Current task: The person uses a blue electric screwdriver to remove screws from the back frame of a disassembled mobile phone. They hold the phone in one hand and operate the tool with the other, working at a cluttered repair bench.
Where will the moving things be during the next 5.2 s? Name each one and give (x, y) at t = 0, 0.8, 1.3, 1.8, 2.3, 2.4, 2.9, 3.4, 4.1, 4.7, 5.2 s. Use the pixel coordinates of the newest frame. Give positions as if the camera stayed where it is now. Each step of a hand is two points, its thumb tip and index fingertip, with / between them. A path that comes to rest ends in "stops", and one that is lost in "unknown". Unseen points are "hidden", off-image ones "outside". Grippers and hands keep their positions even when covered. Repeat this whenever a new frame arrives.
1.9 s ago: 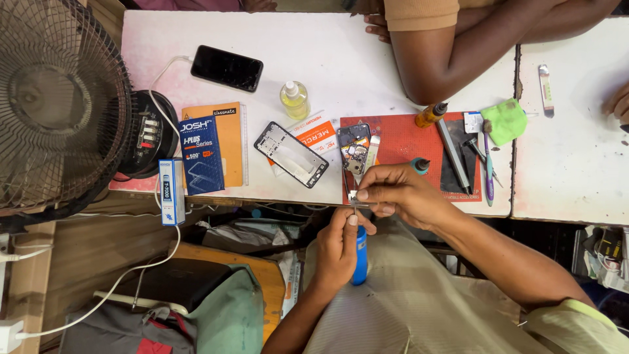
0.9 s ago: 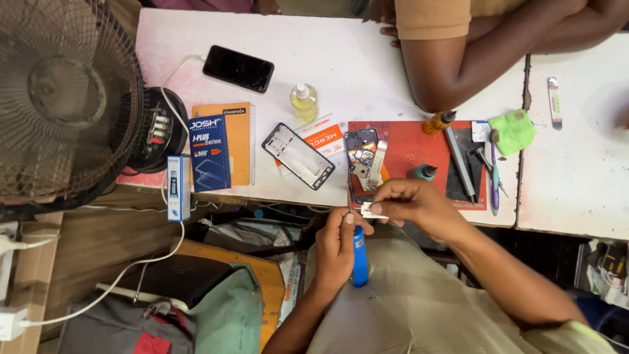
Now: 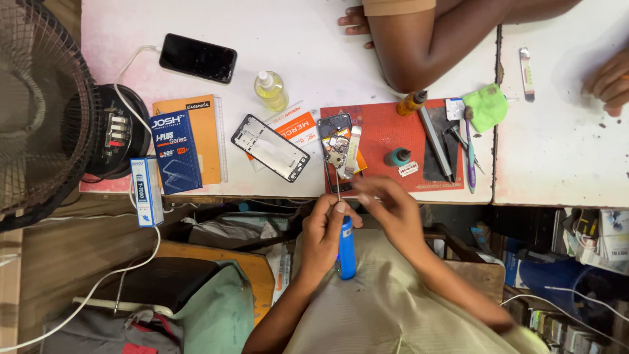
blue electric screwdriver: (346, 248) (340, 253) (333, 245) (337, 181) (332, 178) (341, 176) (362, 208) (370, 215) (379, 214) (380, 215) (444, 245)
black and silver phone frame: (270, 148) (270, 148) (270, 148) (270, 148) (268, 148) (270, 153) (299, 213) (300, 197) (310, 192) (319, 191) (395, 205)
left hand: (342, 204)/(347, 210) (329, 207)/(336, 212) (319, 201)/(319, 200) (285, 176)/(273, 168) (284, 175)/(274, 158) (282, 185)/(273, 167) (271, 197)/(278, 205) (250, 205)/(273, 176) (266, 205)/(264, 195) (260, 197)/(263, 193) (327, 184)/(321, 182)
right hand: (364, 200)/(363, 187) (428, 207)/(435, 192) (345, 185)/(348, 161) (325, 176)/(327, 163) (318, 172)/(320, 168) (331, 171)/(323, 162) (350, 208)/(337, 200) (369, 202)/(352, 195) (377, 210)/(365, 194) (379, 211)/(370, 197) (444, 244)/(443, 218)

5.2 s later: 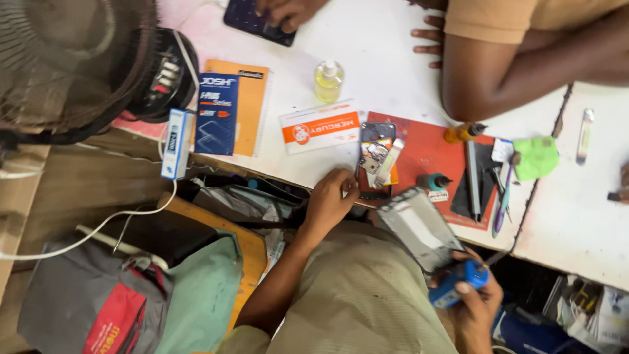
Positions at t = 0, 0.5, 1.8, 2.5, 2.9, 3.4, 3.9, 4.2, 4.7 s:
blue electric screwdriver: (458, 284) (494, 325) (430, 285) (425, 287) (433, 295) (459, 301) (444, 307) stops
black and silver phone frame: (420, 230) (485, 256) (400, 226) (393, 221) (367, 198) (361, 220) (364, 236) (366, 236) (369, 228)
left hand: (354, 188)/(349, 185) (385, 198)/(382, 195) (339, 183)/(411, 169) (332, 173)/(401, 159) (304, 146)/(370, 135) (340, 139)/(400, 162) (373, 162)/(416, 186) (378, 167)/(419, 186) (380, 151)/(419, 180)
right hand: (459, 284)/(463, 257) (508, 325)/(504, 301) (439, 287)/(427, 262) (433, 289)/(421, 257) (427, 298)/(427, 262) (448, 312)/(456, 274) (447, 316)/(445, 276) (443, 319)/(443, 277) (443, 323)/(444, 279)

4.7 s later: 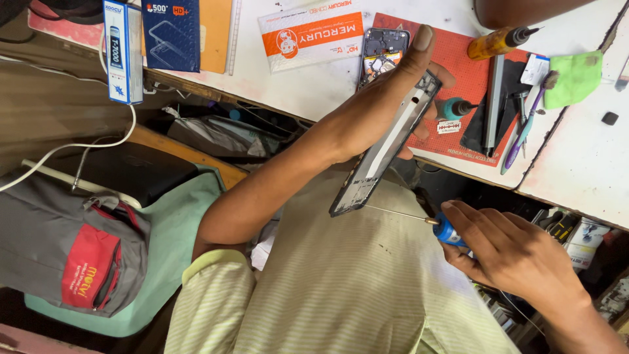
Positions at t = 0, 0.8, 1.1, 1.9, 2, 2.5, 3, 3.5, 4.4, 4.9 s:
blue electric screwdriver: (451, 231) (487, 207) (495, 203) (468, 218) (471, 222) (485, 212) (465, 208) (449, 209) (425, 209) (418, 210)
black and silver phone frame: (387, 144) (387, 155) (383, 159) (377, 171) (372, 168) (370, 173) (377, 168) (379, 168) (385, 160) (388, 157)
left hand: (417, 32)/(446, 88) (435, 40)/(451, 111) (436, 55)/(450, 117) (490, 89)/(428, 169) (491, 84)/(436, 167) (490, 113)/(474, 140) (499, 110)/(469, 156) (511, 118)/(457, 171) (502, 104)/(484, 115) (505, 95)/(488, 104)
right hand: (447, 245)/(455, 202) (481, 213)/(496, 176) (490, 206)/(507, 169) (468, 220)/(469, 188) (470, 228)/(470, 190) (486, 215)/(492, 182) (466, 217)/(467, 180) (448, 220)/(448, 179) (428, 218)/(423, 179) (421, 217)/(415, 182)

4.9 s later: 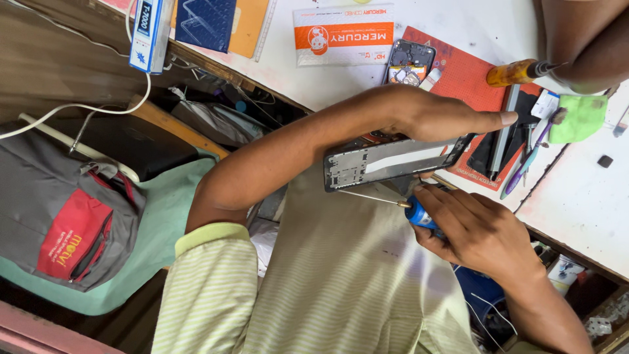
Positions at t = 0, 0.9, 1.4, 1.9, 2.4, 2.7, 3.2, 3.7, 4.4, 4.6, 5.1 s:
blue electric screwdriver: (422, 213) (431, 210) (460, 214) (477, 217) (491, 220) (492, 225) (506, 221) (494, 221) (503, 219) (498, 221) (497, 220)
black and silver phone frame: (397, 162) (392, 154) (389, 155) (388, 154) (387, 154) (383, 152) (374, 155) (373, 155) (377, 153) stops
left hand: (515, 119)/(494, 128) (508, 104)/(484, 118) (503, 106)/(461, 152) (506, 110)/(440, 166) (512, 111)/(443, 174) (510, 110)/(443, 170) (499, 114)/(473, 125) (500, 114)/(467, 135) (512, 113)/(472, 129) (512, 113)/(470, 130) (517, 110)/(478, 127)
right hand: (423, 220)/(424, 186) (428, 219)/(435, 184) (450, 220)/(462, 186) (466, 221)/(483, 191) (480, 222)/(499, 195) (481, 228)/(498, 197) (496, 223)/(517, 196) (483, 225)/(505, 195) (489, 223)/(513, 194) (486, 224)/(509, 193) (485, 223)/(507, 194)

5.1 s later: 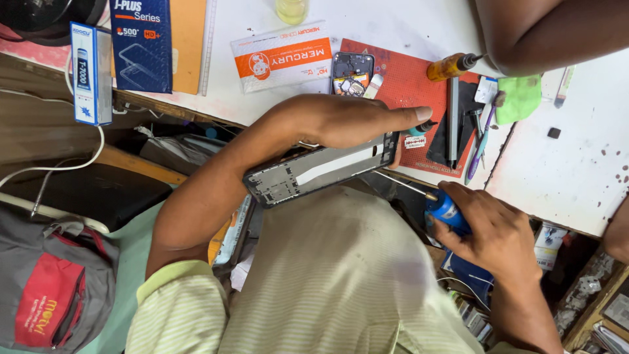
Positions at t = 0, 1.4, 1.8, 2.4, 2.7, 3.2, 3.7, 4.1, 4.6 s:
blue electric screwdriver: (446, 210) (413, 214) (404, 221) (395, 229) (395, 230) (388, 231) (389, 231) (395, 229) (396, 234)
black and silver phone frame: (322, 168) (328, 165) (350, 111) (313, 105) (303, 120) (301, 129) (298, 128) stops
left hand: (426, 114)/(411, 128) (426, 112)/(392, 167) outside/(409, 55) (138, 62)/outside (121, 98)/(224, 25) (123, 125)/(217, 47) (125, 117)/(205, 40) (119, 127)/(196, 46) (124, 122)/(200, 41)
right hand: (438, 214)/(450, 185) (409, 221)/(413, 190) (392, 235)/(396, 198) (383, 242)/(394, 206) (383, 242)/(395, 206) (377, 243)/(388, 208) (377, 243)/(385, 209) (385, 241)/(396, 208) (385, 244)/(395, 209)

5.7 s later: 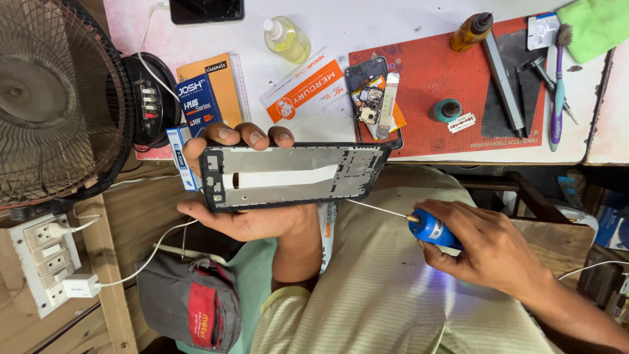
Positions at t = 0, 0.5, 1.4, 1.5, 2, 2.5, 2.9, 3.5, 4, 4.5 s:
blue electric screwdriver: (433, 229) (427, 229) (421, 229) (420, 229) (416, 228) (412, 228) (410, 228) (405, 230) (411, 226) (406, 229)
black and silver phone frame: (293, 176) (296, 175) (304, 173) (307, 173) (313, 171) (318, 171) (322, 167) (325, 168) (327, 169) (334, 172)
left hand: (178, 211)/(203, 149) (181, 207)/(209, 147) (190, 208)/(221, 142) (191, 208)/(223, 140) (197, 211)/(232, 141) (203, 211)/(241, 140) (206, 206)/(252, 135) (217, 210)/(267, 136) (222, 220)/(268, 139) (233, 216)/(290, 141)
right hand: (426, 244)/(425, 205) (421, 243)/(419, 205) (414, 243)/(412, 203) (415, 243)/(412, 204) (411, 244)/(407, 203) (407, 244)/(402, 204) (402, 245)/(398, 204) (397, 245)/(393, 203) (406, 243)/(401, 203) (399, 244)/(393, 204)

